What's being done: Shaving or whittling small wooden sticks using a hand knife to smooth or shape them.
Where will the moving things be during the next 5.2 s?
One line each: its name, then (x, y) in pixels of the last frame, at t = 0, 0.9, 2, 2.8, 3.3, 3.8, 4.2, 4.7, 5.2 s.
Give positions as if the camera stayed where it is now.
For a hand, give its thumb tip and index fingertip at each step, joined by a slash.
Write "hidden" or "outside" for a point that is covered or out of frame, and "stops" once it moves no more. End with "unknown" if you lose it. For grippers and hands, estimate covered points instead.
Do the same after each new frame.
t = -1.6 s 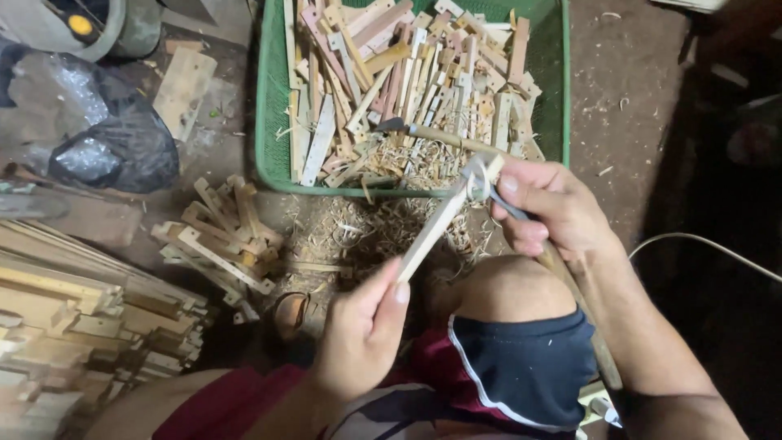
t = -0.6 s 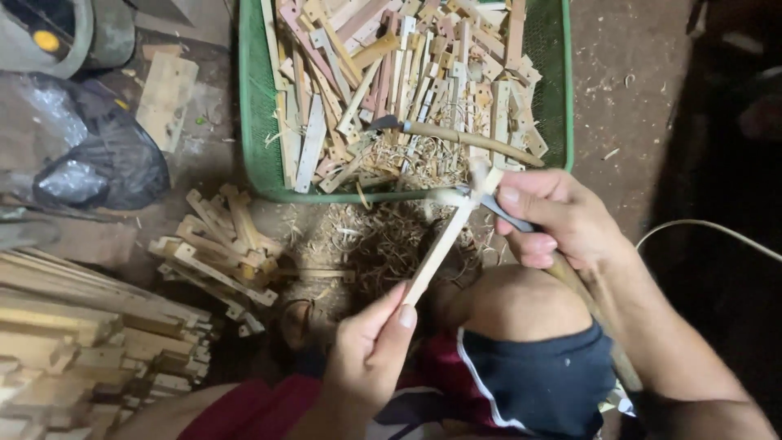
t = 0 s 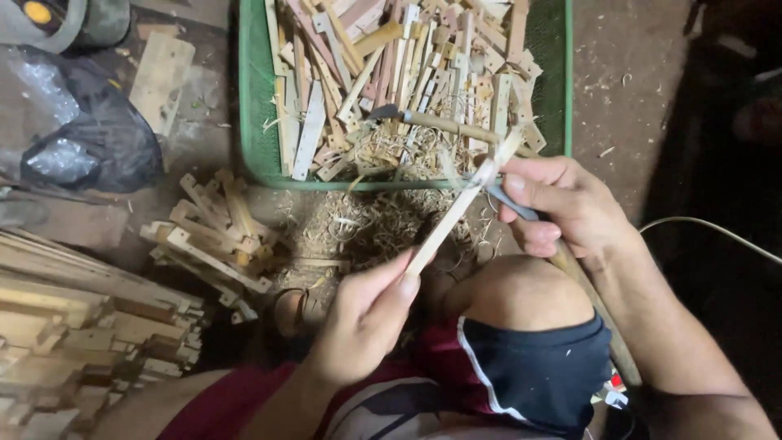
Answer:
long-handled carving knife with a pointed blade: (569, 264) (561, 266) (568, 277) (570, 262) (592, 266) (585, 272) (578, 254) (582, 271) (578, 276)
pale notched wooden stick: (457, 210) (455, 160) (459, 183) (333, 144) (463, 197) (481, 191) (470, 179) (453, 223) (460, 196)
left hand: (411, 277)/(435, 246) (419, 226)/(442, 208) (395, 221)/(423, 185) (336, 139)/(357, 115) (421, 223)/(425, 244) (426, 248)/(442, 218) (404, 284)/(408, 253) (401, 274)/(419, 260) (442, 238)/(447, 202)
right hand: (509, 190)/(488, 178) (482, 183)/(456, 150) (531, 159)/(537, 188) (506, 174)/(506, 185) (550, 164)/(528, 134) (526, 187)/(499, 160) (519, 162)/(494, 135) (526, 182)/(515, 192) (513, 177)/(493, 150)

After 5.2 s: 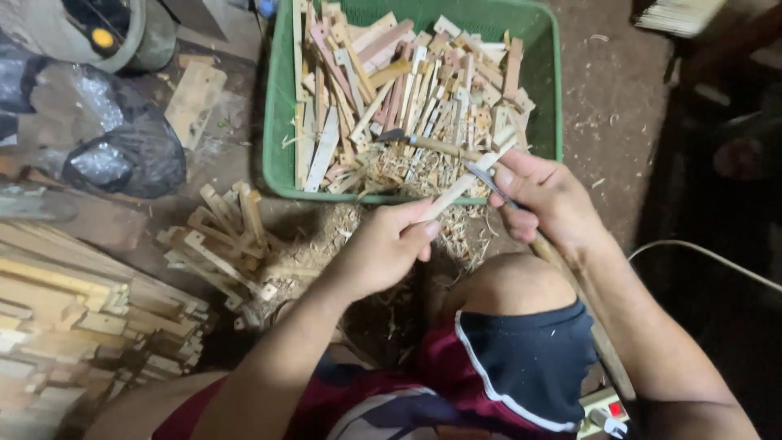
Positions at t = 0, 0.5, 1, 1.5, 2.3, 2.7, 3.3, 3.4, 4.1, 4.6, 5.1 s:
long-handled carving knife with a pointed blade: (557, 264) (552, 259) (543, 262) (541, 250) (497, 232) (421, 177) (317, 293) (329, 283) (371, 155) (365, 133) (369, 132)
pale notched wooden stick: (455, 192) (448, 176) (457, 175) (444, 210) (406, 197) (283, 208) (220, 270) (197, 269) hidden hidden hidden
left hand: (439, 226)/(444, 200) (422, 211)/(427, 175) (432, 206)/(445, 172) (430, 221)/(453, 243) (392, 240)/(396, 247) (297, 253)/(310, 239) (212, 283)/(211, 285) (217, 274)/(231, 278) (313, 243)/(310, 233) (316, 187)/(319, 183) (316, 67)/(298, 41)
right hand: (499, 177)/(483, 157) (523, 187)/(495, 143) (511, 164)/(510, 180) (489, 173)/(474, 161) (429, 161)/(446, 183) (332, 136)/(355, 152) (237, 260)/(241, 259) (247, 239)/(251, 241) (351, 101)/(358, 106) (345, 81)/(349, 75) (314, 91)/(328, 86)

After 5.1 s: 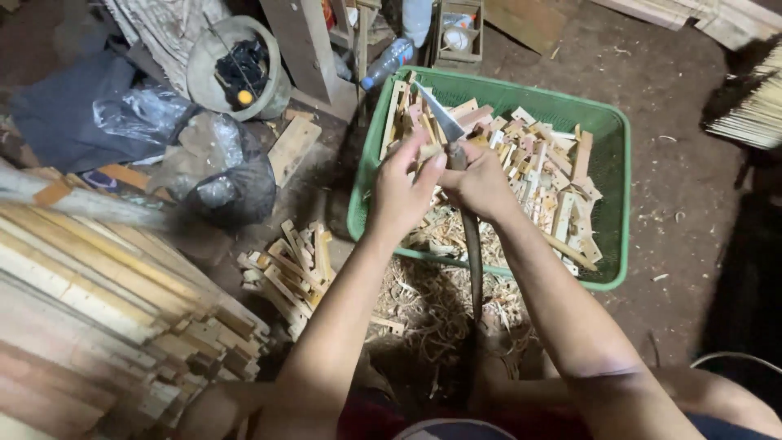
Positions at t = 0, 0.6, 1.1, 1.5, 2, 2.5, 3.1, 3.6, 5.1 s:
long-handled carving knife with a pointed blade: (468, 208) (536, 327) (511, 375) (512, 373) (523, 356) (517, 372) (531, 357) (537, 348) (540, 370)
pale notched wooden stick: (430, 153) (408, 281) (415, 305) (418, 304) (385, 299) (421, 313) (383, 268) (407, 241) (414, 288)
left hand: (444, 156)/(431, 133) (418, 233)/(432, 215) (456, 285)/(463, 268) (448, 286)/(454, 266) (431, 251)/(414, 282) (462, 275)/(465, 270) (379, 224)/(397, 254) (328, 254)/(348, 244) (436, 278)/(438, 299)
right hand: (428, 168)/(440, 166) (497, 217)/(471, 239) (461, 278)/(443, 238) (459, 281)/(441, 244) (486, 259)/(456, 229) (468, 274)/(444, 247) (496, 258)/(470, 217) (502, 238)/(480, 223) (496, 271)/(469, 241)

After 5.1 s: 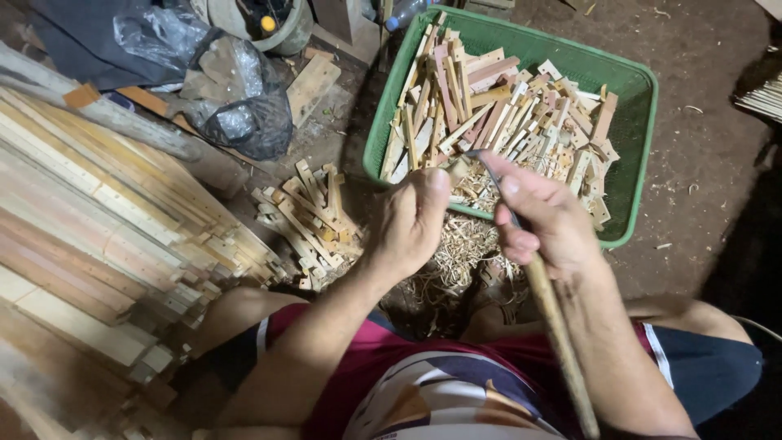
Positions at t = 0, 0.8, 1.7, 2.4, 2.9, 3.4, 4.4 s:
long-handled carving knife with a pointed blade: (539, 279) (511, 295) (512, 287) (571, 270) (685, 266) (621, 276) (617, 269)
pale notched wooden stick: (428, 196) (433, 236) (428, 229) (475, 205) (563, 173) (568, 171) (556, 186)
left hand: (451, 182)/(448, 212) (469, 197)/(469, 173) (479, 193)/(460, 199) (459, 241)/(471, 220) (528, 217)/(536, 185) (535, 206)/(530, 191) (505, 223)/(504, 209)
right hand: (507, 186)/(483, 159) (465, 202)/(453, 171) (469, 194)/(447, 174) (542, 171)/(525, 174) (650, 150)/(635, 166) (580, 190)/(563, 166) (584, 181)/(576, 196)

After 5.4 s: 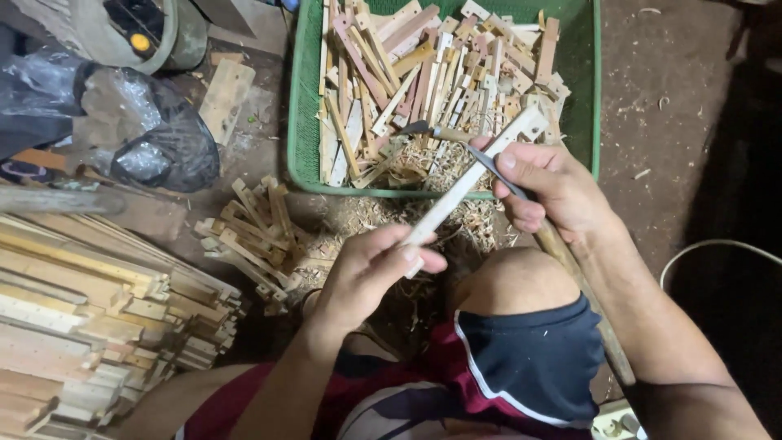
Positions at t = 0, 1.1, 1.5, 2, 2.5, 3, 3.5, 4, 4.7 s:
long-handled carving knife with a pointed blade: (560, 252) (560, 262) (564, 259) (567, 266) (563, 273) (569, 266) (581, 271) (581, 263) (584, 273)
pale notched wooden stick: (467, 183) (442, 210) (443, 224) (432, 233) (447, 198) (434, 230) (459, 228) (440, 191) (446, 182)
left hand: (418, 246)/(435, 239) (417, 224)/(440, 199) (417, 246)/(448, 225) (402, 256)/(434, 233) (422, 204)/(448, 188) (401, 254)/(437, 252) (424, 262)/(449, 239) (413, 212)/(450, 209) (418, 193)/(451, 208)
right hand: (496, 156)/(480, 171) (494, 182)/(476, 145) (504, 181)/(484, 153) (495, 190)/(470, 160) (486, 200)/(462, 163) (498, 178)/(490, 206) (516, 188)/(499, 184) (539, 175)/(551, 106) (538, 192)/(522, 119)

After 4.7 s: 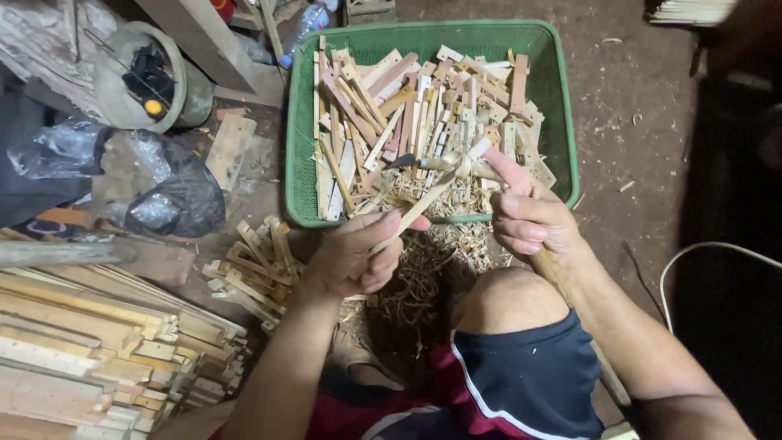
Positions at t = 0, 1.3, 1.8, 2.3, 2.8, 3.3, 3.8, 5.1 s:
long-handled carving knife with a pointed blade: (556, 279) (549, 286) (546, 269) (566, 274) (567, 289) (570, 288) (556, 284) (555, 287)
pale notched wooden stick: (422, 205) (433, 201) (385, 191) (454, 218) (476, 182) (448, 244) (464, 188) (449, 227)
left hand: (397, 217)/(429, 229) (408, 224)/(425, 215) (419, 181)/(421, 167) (418, 255)/(427, 240) (456, 222)/(453, 201) (414, 301)/(412, 298) (444, 233)/(453, 230) (422, 283)/(420, 258)
right hand: (505, 208)/(484, 145) (493, 191)/(481, 179) (494, 186)/(474, 174) (520, 192)/(512, 197) (486, 212)/(463, 179) (507, 219)/(492, 217) (478, 214)/(459, 188) (490, 228)/(463, 206)

